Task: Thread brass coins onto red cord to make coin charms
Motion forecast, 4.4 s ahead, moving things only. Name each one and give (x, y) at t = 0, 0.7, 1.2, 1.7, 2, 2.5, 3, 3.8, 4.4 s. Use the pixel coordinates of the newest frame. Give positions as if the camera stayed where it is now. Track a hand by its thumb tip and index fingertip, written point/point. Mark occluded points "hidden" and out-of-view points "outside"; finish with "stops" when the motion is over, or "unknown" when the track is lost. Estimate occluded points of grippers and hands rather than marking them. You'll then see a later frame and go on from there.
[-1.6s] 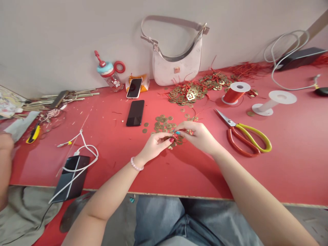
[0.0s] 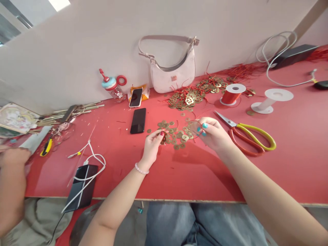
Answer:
red cord strung with brass coins: (166, 136) (169, 136) (171, 138) (172, 138) (171, 138) (173, 140) (173, 140) (181, 146) (183, 148)
left hand: (164, 133)/(166, 132) (166, 135)/(168, 133) (168, 136)/(170, 134) (168, 137)/(170, 135) (167, 136)/(169, 134) (172, 142)/(175, 139) (172, 142)/(175, 142) (177, 148)/(180, 148) (181, 152)/(185, 154)
right hand: (202, 124)/(201, 130) (186, 133)/(189, 137) (182, 143)/(180, 147) (183, 141)/(185, 145) (183, 141)/(186, 145) (175, 140)/(171, 136) (176, 141)/(174, 141) (199, 116)/(200, 118) (192, 121)/(193, 122)

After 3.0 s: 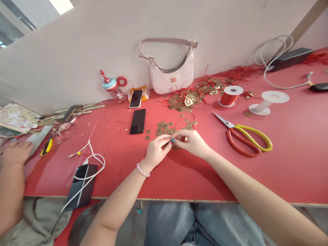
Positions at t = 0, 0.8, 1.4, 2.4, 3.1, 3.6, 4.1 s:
red cord strung with brass coins: (172, 141) (179, 146) (181, 148) (174, 141) (171, 141) (168, 139) (167, 139)
left hand: (171, 143)/(174, 142) (176, 148)/(179, 148) (179, 152)/(183, 154) (170, 143)/(174, 144) (168, 141)/(172, 139) (164, 138)/(167, 136) (162, 137)/(166, 136)
right hand: (175, 141)/(172, 142) (197, 117)/(198, 119) (190, 122)/(191, 122) (181, 132)/(181, 133) (175, 140)/(173, 137) (179, 144)/(168, 138) (182, 143)/(169, 140)

